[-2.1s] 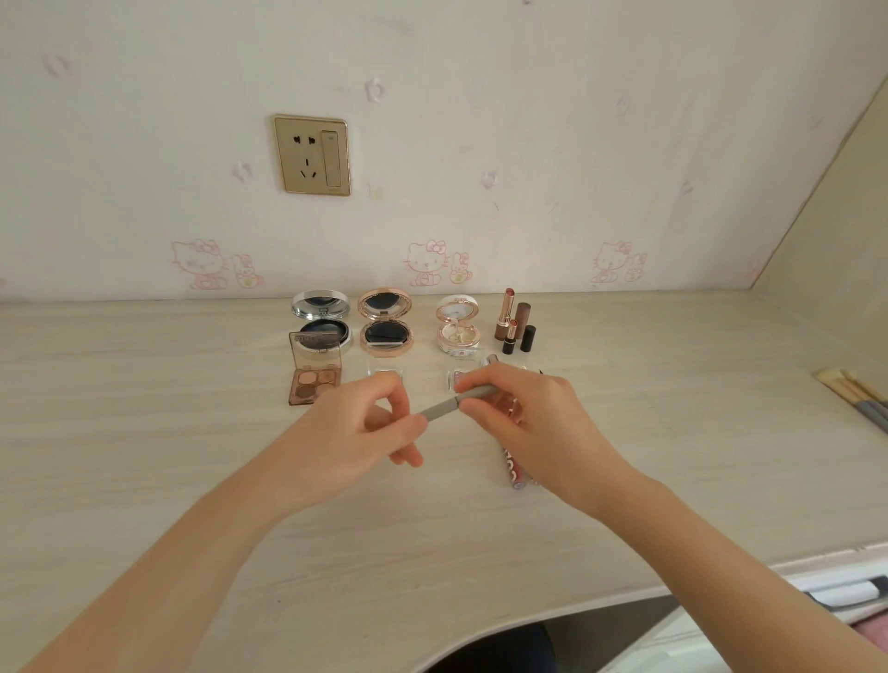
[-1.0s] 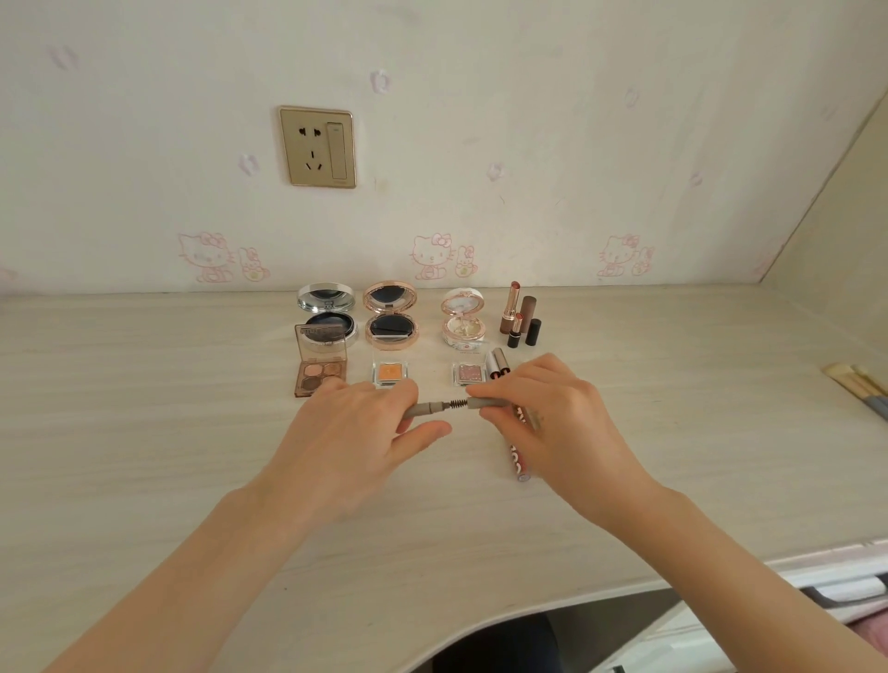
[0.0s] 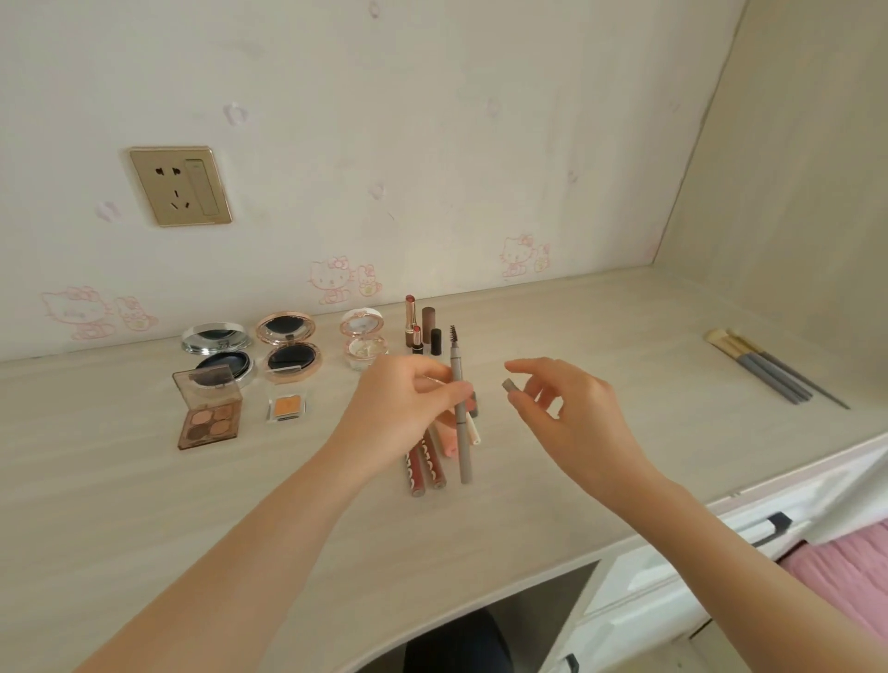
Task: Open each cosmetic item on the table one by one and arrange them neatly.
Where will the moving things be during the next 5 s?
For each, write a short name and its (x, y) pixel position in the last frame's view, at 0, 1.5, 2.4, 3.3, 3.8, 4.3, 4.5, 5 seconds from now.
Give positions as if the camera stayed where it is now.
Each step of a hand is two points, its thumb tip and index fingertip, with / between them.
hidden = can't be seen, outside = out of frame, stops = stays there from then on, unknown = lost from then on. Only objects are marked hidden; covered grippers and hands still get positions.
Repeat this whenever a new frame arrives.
gray eyebrow pencil: (461, 407) (513, 424) (476, 390) stops
gray pencil cap: (512, 389) hidden (498, 401) (492, 401) stops
pair of gray-handled makeup brushes: (753, 368) (753, 368) (753, 368) (753, 368) (753, 368) (753, 368) (753, 373) (707, 380)
left hand: (468, 383)/(469, 391) (533, 460)/(537, 408) (509, 424)/(508, 393) (575, 398)/(589, 388) (701, 395)/(709, 385) (781, 377)/(761, 355) (764, 372)/(744, 355) (723, 359)/(710, 355)
right hand: (510, 391)/(501, 371) (559, 422)/(539, 398) (505, 399)/(494, 388) (631, 407)/(621, 381) (769, 393)/(755, 376) (823, 357)/(805, 340) (806, 355)/(793, 344) (805, 370)/(789, 368)

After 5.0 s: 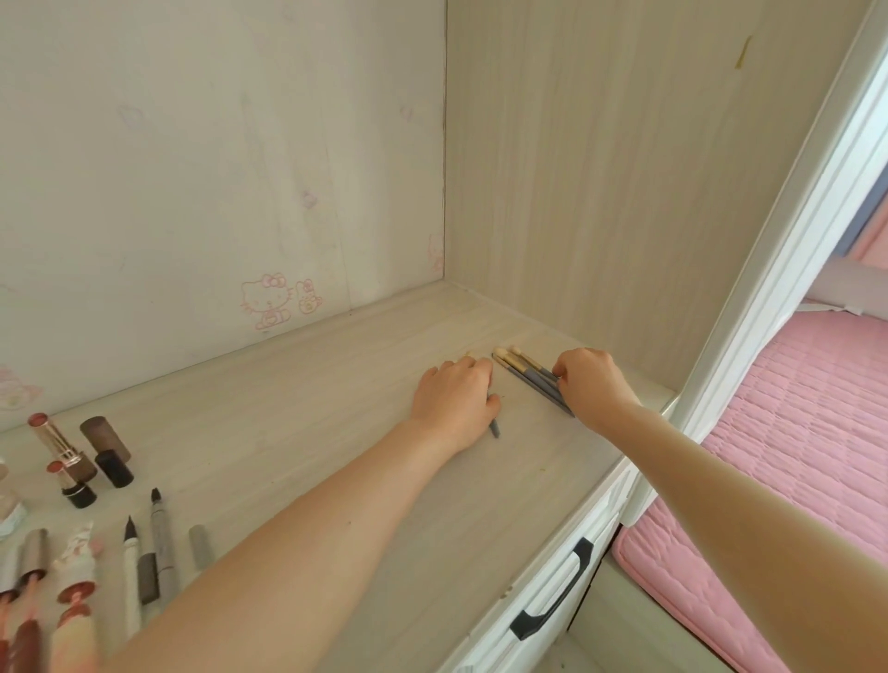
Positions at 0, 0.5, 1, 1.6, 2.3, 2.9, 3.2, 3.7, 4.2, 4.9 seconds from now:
pair of gray-handled makeup brushes: (488, 413) (441, 374) (468, 347) (473, 365) (461, 370) (458, 389) (431, 408) (306, 465) outside outside
bunch of three gray-handled makeup brushes: (547, 380) (574, 361) (581, 355) (553, 377) (574, 375) (548, 379) (525, 388) (434, 443) (94, 672) outside
left hand: (495, 390)/(484, 386) (423, 373)/(443, 345) (490, 350)/(477, 354) (510, 371)/(490, 358) (487, 339)/(478, 356) (473, 370)/(485, 373) (447, 391)/(457, 390) (327, 429)/(342, 427) outside outside
right hand: (573, 378)/(562, 376) (568, 370)/(571, 367) (561, 349)/(543, 357) (537, 383)/(547, 381) (565, 378)/(549, 377) (525, 391)/(547, 389) (507, 392)/(527, 396) (413, 428)/(398, 438) (75, 632)/(41, 656) outside

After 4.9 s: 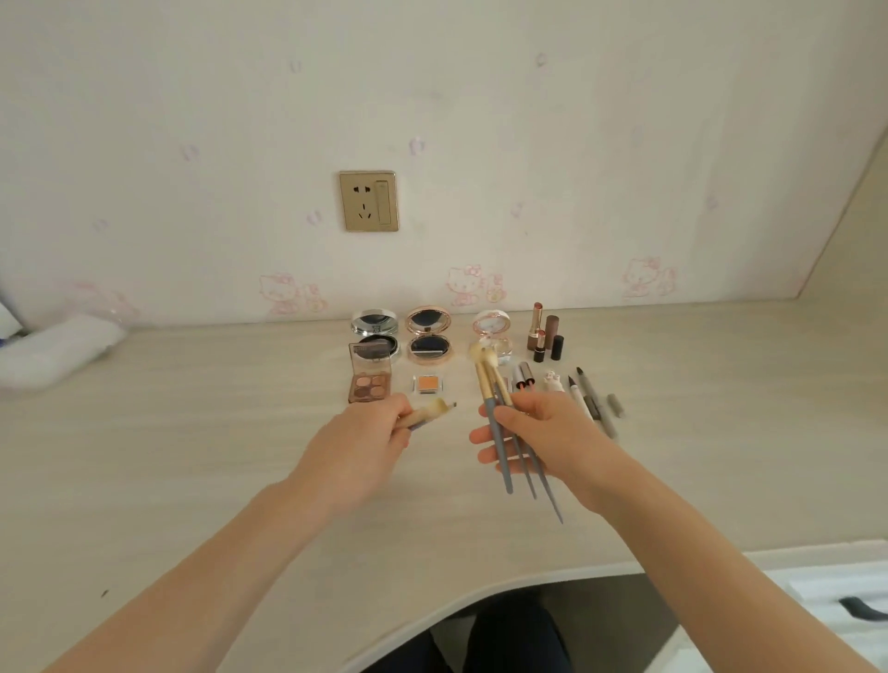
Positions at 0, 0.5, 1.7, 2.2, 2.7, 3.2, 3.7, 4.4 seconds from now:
bunch of three gray-handled makeup brushes: (509, 423) (518, 412) (472, 394) (461, 395) (425, 436) (427, 462) (425, 461) (426, 443)
left hand: (403, 425)/(408, 427) (421, 420)/(438, 405) (462, 428)/(480, 432) (456, 449)/(469, 451) (391, 450)/(394, 456) (364, 487)/(376, 478) (387, 483)/(397, 468) (394, 457)/(408, 428)
right hand: (492, 406)/(477, 414) (506, 399)/(491, 404) (471, 379)/(454, 368) (460, 376)/(446, 352) (472, 430)/(459, 413) (479, 468)/(462, 456) (475, 474)/(458, 452) (478, 455)/(460, 429)

